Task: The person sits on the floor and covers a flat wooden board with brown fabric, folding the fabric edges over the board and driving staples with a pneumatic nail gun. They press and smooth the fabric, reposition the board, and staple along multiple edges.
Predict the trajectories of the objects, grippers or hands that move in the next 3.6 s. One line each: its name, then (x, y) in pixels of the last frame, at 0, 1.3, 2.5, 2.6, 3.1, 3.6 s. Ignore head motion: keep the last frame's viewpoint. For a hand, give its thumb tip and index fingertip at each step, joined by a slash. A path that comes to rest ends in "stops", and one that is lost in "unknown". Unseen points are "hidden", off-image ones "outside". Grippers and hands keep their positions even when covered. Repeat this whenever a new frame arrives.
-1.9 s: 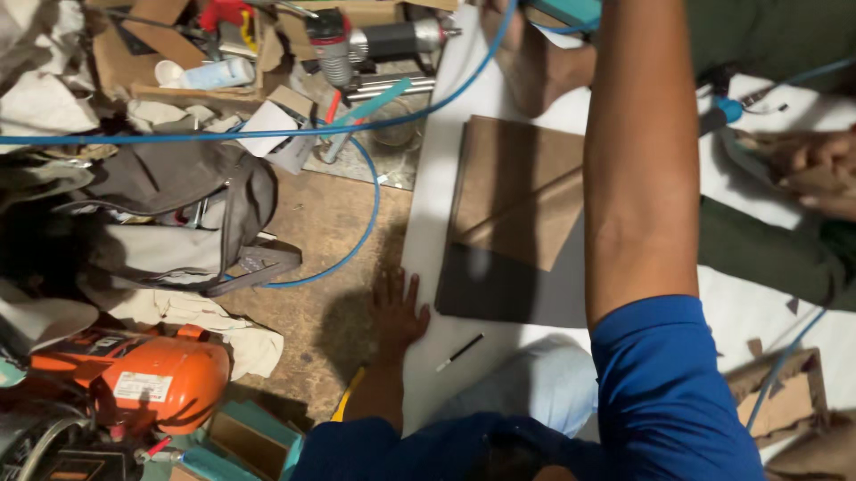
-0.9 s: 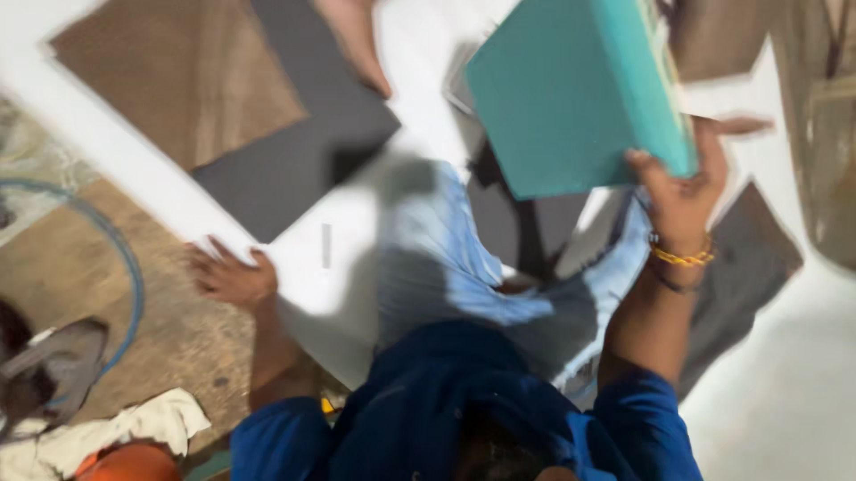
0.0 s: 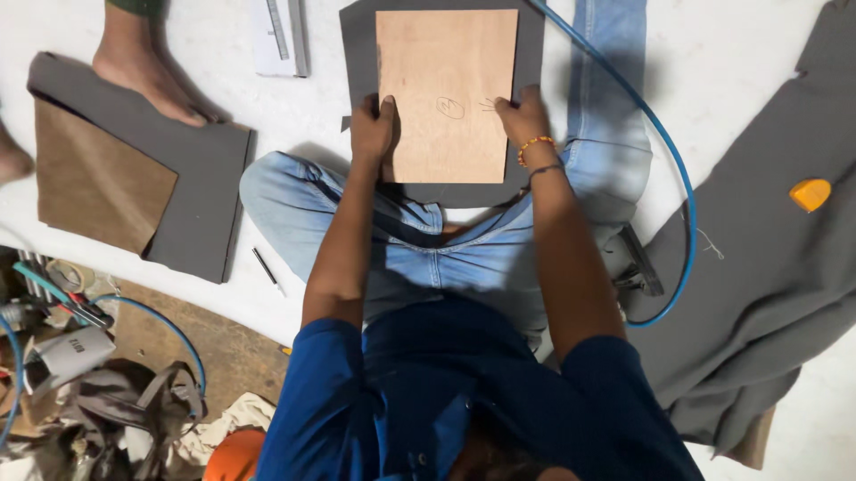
wooden board with teal foam padding: (445, 96) (433, 109) (381, 84) (406, 96) (437, 101) (449, 125)
left hand: (395, 87)/(384, 87) (355, 120)/(346, 104) (360, 111)/(366, 113) (360, 105)/(364, 105) (384, 105)/(379, 98) (390, 113)/(385, 98)
right hand: (490, 85)/(509, 77) (546, 83)/(551, 65) (391, 204)/(391, 169) (429, 184)/(435, 155) (475, 147)/(478, 137) (488, 150)/(491, 146)

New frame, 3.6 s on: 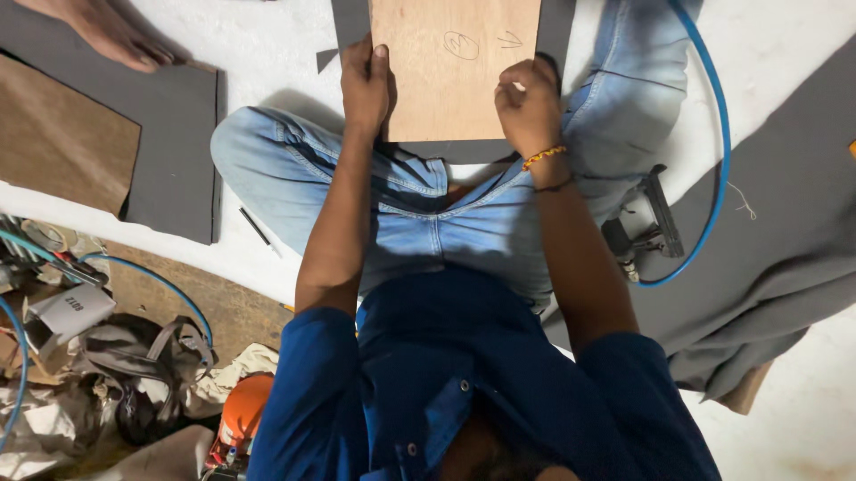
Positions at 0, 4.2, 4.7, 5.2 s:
wooden board with teal foam padding: (455, 56) (455, 59) (450, 29) (455, 23)
left hand: (384, 40)/(376, 20) outside (394, 64)/(354, 35) (434, 78)/(376, 11)
right hand: (501, 88)/(504, 83) (679, 442)/(698, 433) (492, 89)/(524, 25) (494, 79)/(524, 9)

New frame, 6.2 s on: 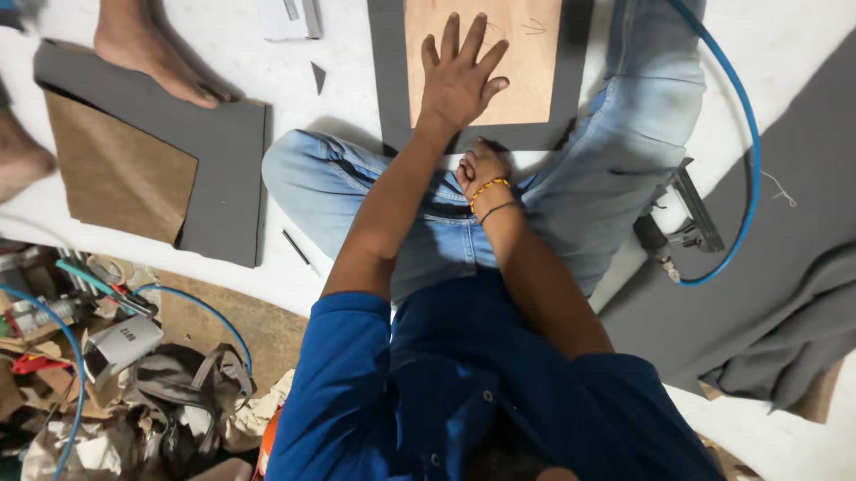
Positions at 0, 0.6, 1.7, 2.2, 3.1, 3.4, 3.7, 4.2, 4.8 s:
wooden board with teal foam padding: (481, 51) (485, 69) (492, 69) (499, 59) (521, 18) (524, 28) (521, 31) (515, 20) (517, 17)
brown fabric piece with grey backing: (479, 67) (480, 75) (480, 74) (481, 68) (486, 38) (485, 45) (484, 50) (481, 40) (482, 39)
grey and red pneumatic staple gun: (678, 220) (678, 220) (678, 220) (677, 222) (546, 77) (548, 78) (543, 82) (534, 81) (528, 70)
left hand: (513, 83)/(512, 32) (523, 73)/(525, 22) (489, 127)/(515, 49) (495, 115)/(519, 43) (512, 107)/(526, 37) (510, 106)/(519, 43) (507, 96)/(513, 42) (508, 93)/(516, 41) (514, 92)/(520, 43)
right hand: (477, 123)/(474, 140) (475, 149)/(473, 153) (604, 119)/(596, 117) (648, 216)/(657, 203) (594, 89)/(558, 81) (596, 88)/(563, 77) (595, 87)/(561, 75) (585, 86)/(553, 79) (578, 71)/(545, 67)

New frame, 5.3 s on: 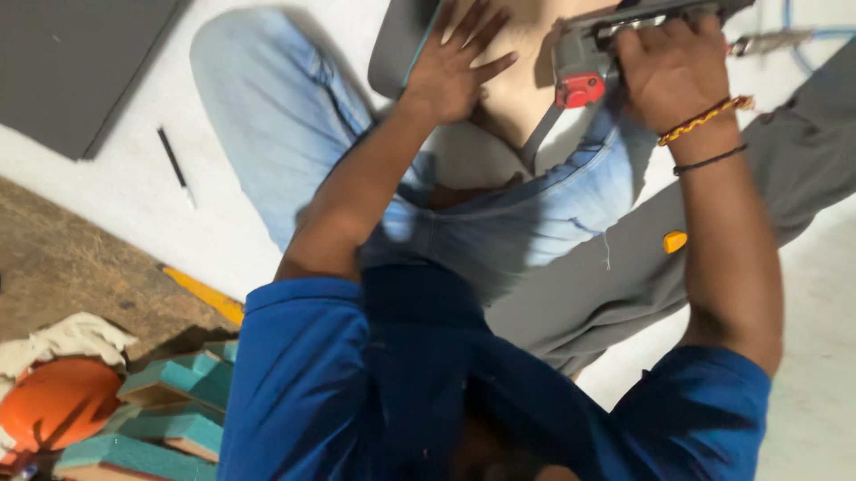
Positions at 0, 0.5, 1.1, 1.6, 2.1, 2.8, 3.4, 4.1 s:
wooden board with teal foam padding: (522, 60) (526, 14) (495, 56) (490, 61) (480, 64) (479, 68) (476, 81) (474, 84)
brown fabric piece with grey backing: (502, 60) outside (498, 33) (495, 42) (486, 47) (484, 51) (478, 65) (472, 64)
grey and red pneumatic staple gun: (622, 47) (543, 96) (524, 119) (524, 119) (524, 119) (524, 119) (513, 115) (582, 45)
left hand: (486, 89)/(519, 50) outside outside outside (511, 9)/outside outside (490, 24)/(510, 18) (500, 32)/(517, 28)
right hand: (631, 86)/(631, 58) (510, 135)/(505, 126) outside outside outside (522, 11)/outside (493, 164)/(490, 142) (575, 30)/(565, 52)

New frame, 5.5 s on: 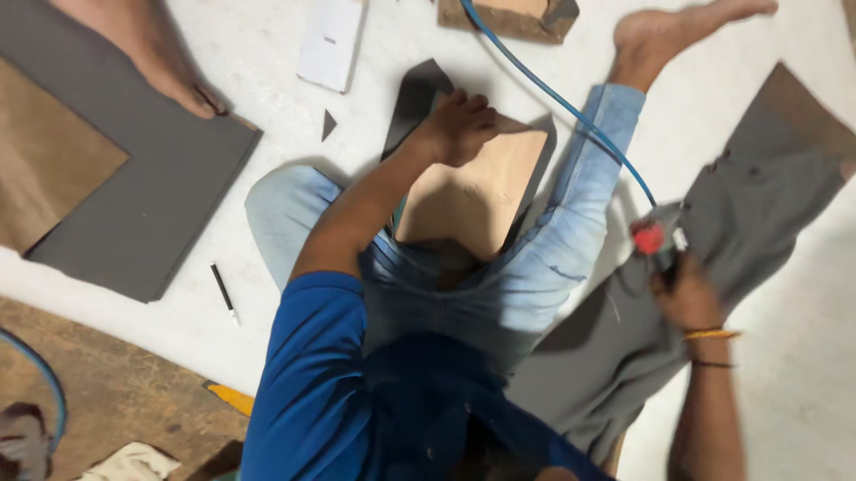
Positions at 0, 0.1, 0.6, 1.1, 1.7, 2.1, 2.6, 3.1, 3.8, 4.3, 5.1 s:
wooden board with teal foam padding: (475, 184) (472, 180) (454, 174) (450, 168) (455, 136) (493, 151) (465, 169) (445, 154) (465, 159) (484, 167) (512, 165)
brown fabric piece with grey backing: (468, 171) (467, 167) (455, 164) (451, 159) (465, 115) (494, 133) (477, 145) (462, 134) (453, 152) (483, 154) (512, 160)
grey and red pneumatic staple gun: (662, 251) (640, 264) (594, 272) (608, 277) stops
left hand: (481, 142)/(492, 130) (480, 125)/(492, 97) (397, 137)/(373, 123) (386, 135)/(369, 129) (392, 120)/(376, 131) (427, 148)/(442, 129) (425, 324)/(437, 302) (447, 122)/(451, 108) (437, 142)/(457, 134) (481, 179)/(476, 128) (502, 185)/(500, 129)
right hand: (649, 272)/(674, 254) (620, 275)/(638, 262) (565, 271)/(581, 261) (487, 162)/(528, 144) (510, 156)/(552, 126) (502, 190)/(498, 181) (453, 191)/(450, 180) (441, 182)/(484, 146) (446, 173)/(468, 145) (470, 181)/(482, 152) (542, 139)/(525, 139)

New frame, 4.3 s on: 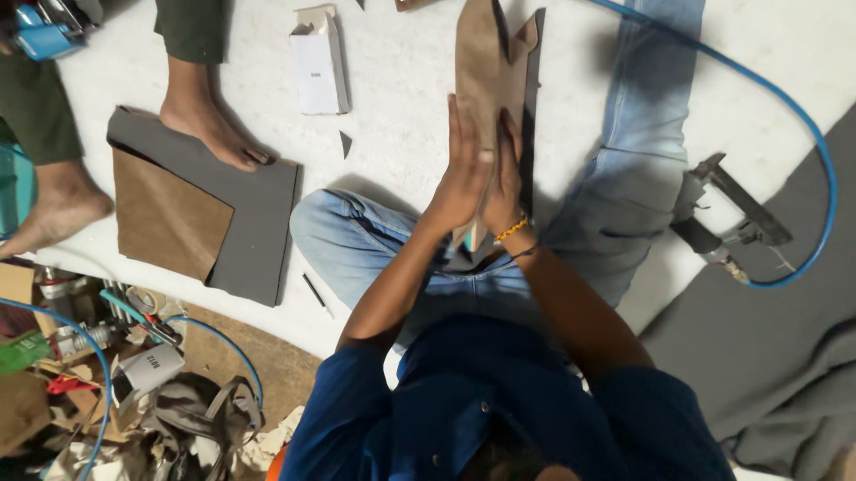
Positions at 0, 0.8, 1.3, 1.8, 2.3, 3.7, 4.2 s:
wooden board with teal foam padding: (495, 134) (535, 119) (517, 137) (503, 138) (499, 136) (490, 132) (486, 132)
brown fabric piece with grey backing: (490, 120) (533, 114) (516, 130) (496, 135) (493, 136) (479, 132) (478, 133)
grey and red pneumatic staple gun: (725, 216) (725, 216) (725, 216) (725, 216) (720, 207) (555, 128) (552, 133)
left hand: (491, 148)/(467, 98) (518, 147)/(506, 86) (518, 130)/(500, 79) (501, 124)/(485, 66) (485, 121)/(476, 61) (469, 136)/(442, 71) (471, 134)/(442, 66)
right hand: (487, 153)/(494, 118) (563, 77)/(554, 82) (540, 101)/(524, 106) (606, 125)/(608, 114) (678, 219)/(696, 210) (570, 147)/(558, 122) (565, 145)/(556, 120)

